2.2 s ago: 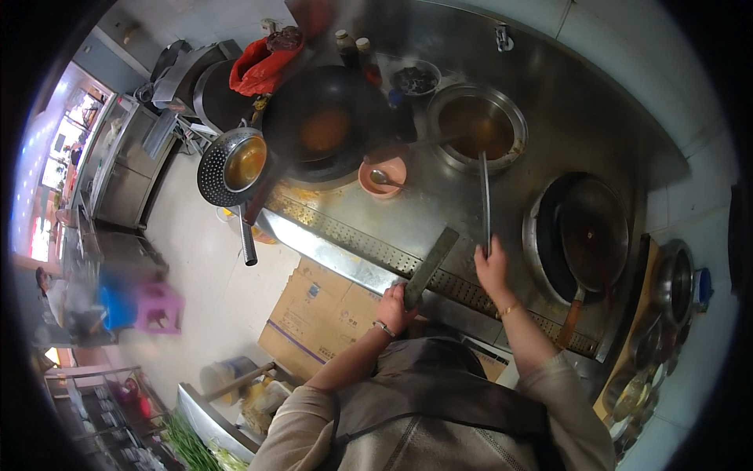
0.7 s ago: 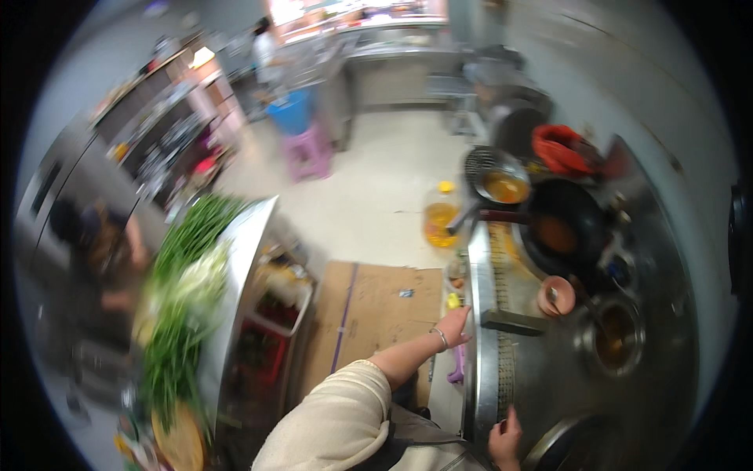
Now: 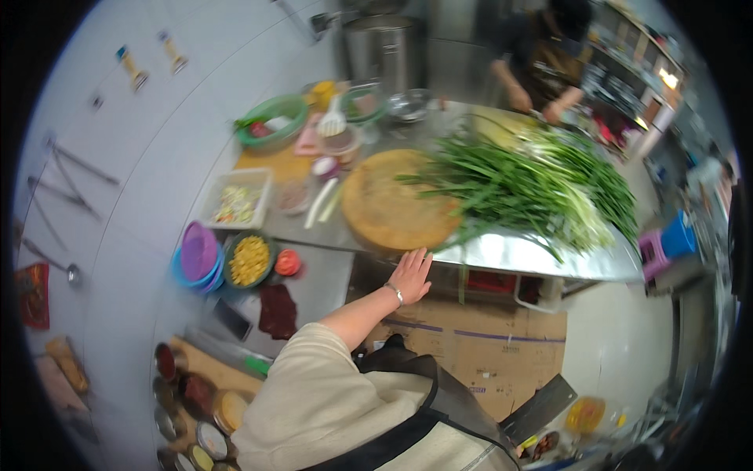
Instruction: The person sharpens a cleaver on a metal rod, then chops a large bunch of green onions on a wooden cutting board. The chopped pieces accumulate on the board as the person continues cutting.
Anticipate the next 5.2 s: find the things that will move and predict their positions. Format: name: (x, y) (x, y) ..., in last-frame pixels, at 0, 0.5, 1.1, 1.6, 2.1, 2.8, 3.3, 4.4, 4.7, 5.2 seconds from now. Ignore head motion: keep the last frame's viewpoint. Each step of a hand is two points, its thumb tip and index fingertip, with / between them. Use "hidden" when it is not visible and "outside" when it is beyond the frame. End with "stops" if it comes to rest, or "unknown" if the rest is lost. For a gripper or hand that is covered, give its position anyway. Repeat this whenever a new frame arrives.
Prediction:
steel cleaver with wooden handle: (538, 410) (472, 268) (370, 230) (360, 219) (360, 205) (382, 230) (439, 233) (382, 196) (372, 196) (400, 236)
dark red cloth: (278, 311) (261, 314) (334, 279) (316, 204) (333, 204) (331, 191) (346, 206) (343, 221) (354, 232) (351, 185)
left hand: (428, 284)/(428, 257) (304, 300)/(283, 285) (345, 293)/(339, 276) (330, 221)/(313, 205) (336, 201)/(358, 184) (333, 192)/(348, 178) (346, 223)/(349, 209) (367, 202)/(359, 176) (384, 222)/(369, 188) (376, 190)/(365, 157)
right hand: (498, 439)/(499, 436) (475, 312)/(478, 313) (394, 260)/(395, 260) (387, 259)/(384, 254) (383, 226)/(392, 245) (403, 252)/(413, 268) (451, 258)/(459, 267) (399, 237)/(411, 252) (386, 229)/(406, 257) (421, 262)/(440, 283)

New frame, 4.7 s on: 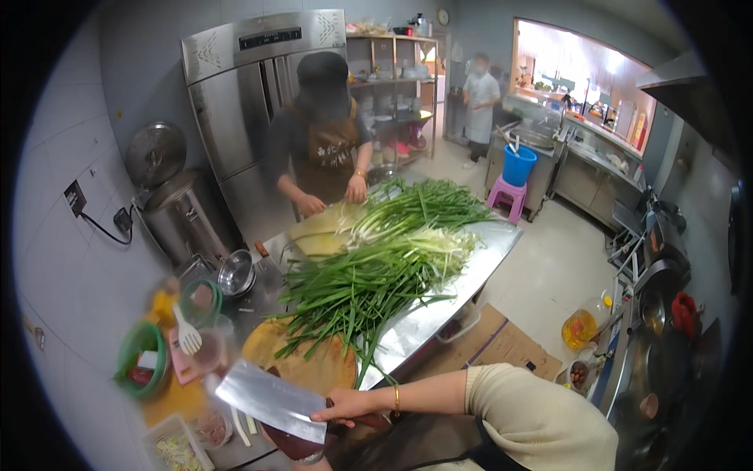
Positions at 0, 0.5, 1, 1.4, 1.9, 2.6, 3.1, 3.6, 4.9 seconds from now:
steel cleaver with wooden handle: (277, 403) (324, 410) (293, 404) (321, 413) (343, 417) (348, 395) (301, 382) (279, 379) hidden
dark red cloth: (292, 440) (256, 413) (322, 400) (261, 417) (295, 440) outside stops
left hand: (304, 415)/(268, 397) (277, 401)/(245, 381) (332, 404)/(316, 384) (259, 420)/(245, 406) (278, 439)/(275, 422) outside/(324, 469) outside outside (366, 365)/(346, 370)
right hand: (311, 419)/(344, 423) (358, 416)/(386, 412) (354, 422)/(360, 406) (368, 424)/(371, 409) (382, 415)/(388, 409) (389, 402)/(395, 399) (336, 386)/(346, 387) (313, 394)/(328, 393) (497, 437)/(498, 432)

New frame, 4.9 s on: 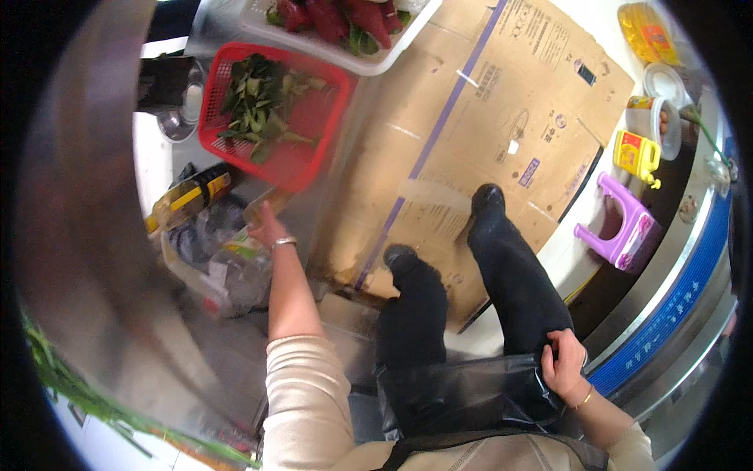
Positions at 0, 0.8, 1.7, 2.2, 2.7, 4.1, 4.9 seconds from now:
glass tumbler of tea: (266, 207) (293, 274) hidden hidden hidden outside hidden
left hand: (266, 201)/(250, 226) (310, 266)/(277, 262) unknown
right hand: (548, 348)/(552, 339) (543, 330)/(545, 324) (661, 260)/(656, 248) (633, 214)/(628, 198) (563, 256)/(558, 229) (500, 413)/(510, 390) (254, 422)/(262, 397)

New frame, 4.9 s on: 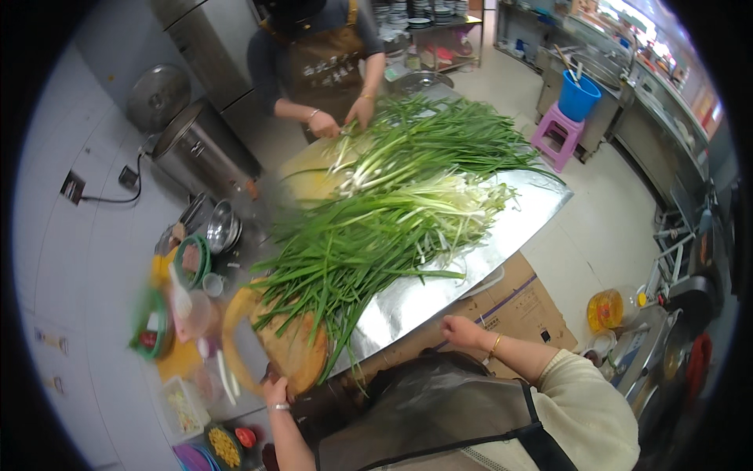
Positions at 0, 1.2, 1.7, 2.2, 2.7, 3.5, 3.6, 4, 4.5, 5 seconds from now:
steel cleaver with wooden handle: (253, 351) (539, 201) (536, 190) stops
bunch of trimmed green onions: (376, 241) (402, 224) (400, 238) (403, 257) (409, 256) (408, 253) (406, 239) (370, 176) (225, 298) (251, 351)
left hand: (288, 381)/(285, 375) (401, 224)/(383, 195) (407, 231)/(386, 213) (424, 249)/(403, 238) (414, 234)/(394, 215) (416, 235)/(413, 240) (423, 215)/(421, 223) (408, 118)/(394, 140) (215, 275)/(222, 270) (240, 355)/(242, 344)
right hand: (442, 331)/(443, 330) (527, 235)/(535, 229) (436, 286)/(430, 294) (433, 261)/(425, 263) (436, 264)/(427, 268) (421, 237)/(407, 241) (424, 222)/(409, 227) (400, 126)/(371, 132) (204, 297)/(199, 298) (237, 363)/(239, 371)

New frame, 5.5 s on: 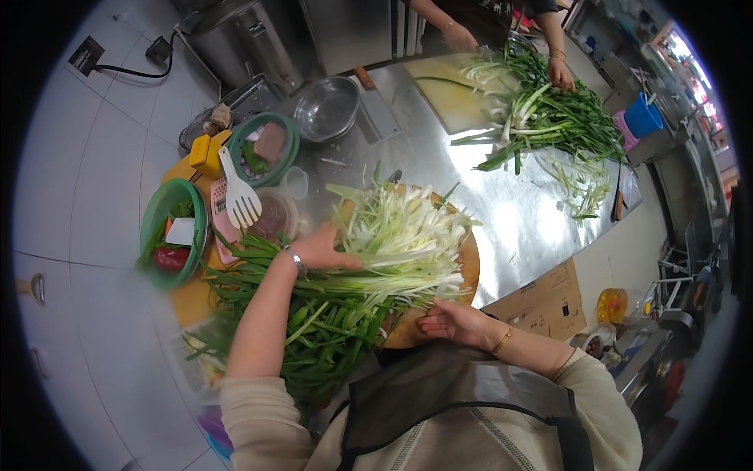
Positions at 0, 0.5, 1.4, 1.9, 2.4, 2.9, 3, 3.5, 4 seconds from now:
bunch of trimmed green onions: (347, 277) (354, 267) (363, 289) (364, 287) (370, 285) (360, 277) (357, 283) (352, 292) (346, 293)
left hand: (359, 267)/(344, 227) (381, 173)/(366, 185) (418, 234)/(403, 206) (393, 244)/(378, 231) (407, 229)/(406, 209) (451, 273)/(458, 256) (460, 272)/(463, 258) (452, 269)/(452, 259) (451, 270)/(451, 259)
right hand: (434, 299)/(427, 314) (434, 284)/(421, 299) (436, 269)/(413, 282) (428, 261)/(403, 264) (461, 274)/(460, 291) (445, 238)/(444, 235) (445, 237)/(444, 235) (444, 241)/(444, 238) (449, 242)/(451, 239)

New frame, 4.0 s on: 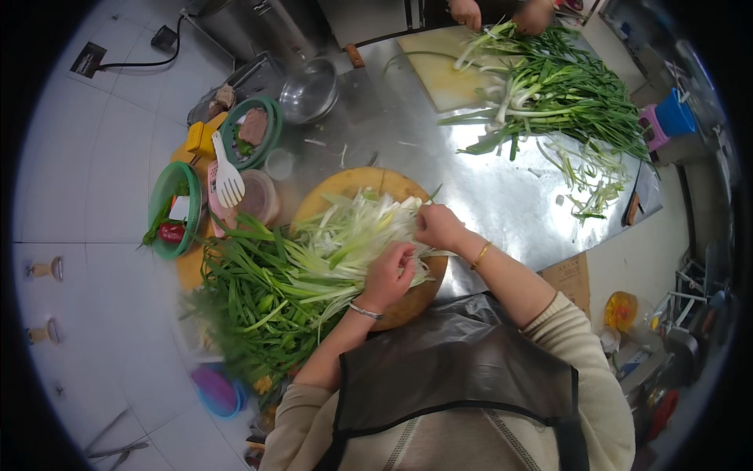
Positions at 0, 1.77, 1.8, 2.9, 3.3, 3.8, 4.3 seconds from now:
bunch of trimmed green onions: (308, 273) (351, 254) stops
green onion scrap: (435, 252) (535, 286) (537, 287) (620, 308) hidden hidden hidden
left hand: (412, 261)/(412, 250) (471, 269)/(476, 257) (475, 270)/(480, 258) (608, 200)/(607, 199) (596, 197)/(597, 191) (624, 168)/(622, 165) (637, 177)/(632, 172)
right hand: (421, 229)/(424, 226) (533, 281)/(532, 286) (538, 283)/(537, 289) (623, 306)/(624, 303) (645, 215)/(643, 215) (651, 172)/(648, 170) (643, 174)/(641, 168)

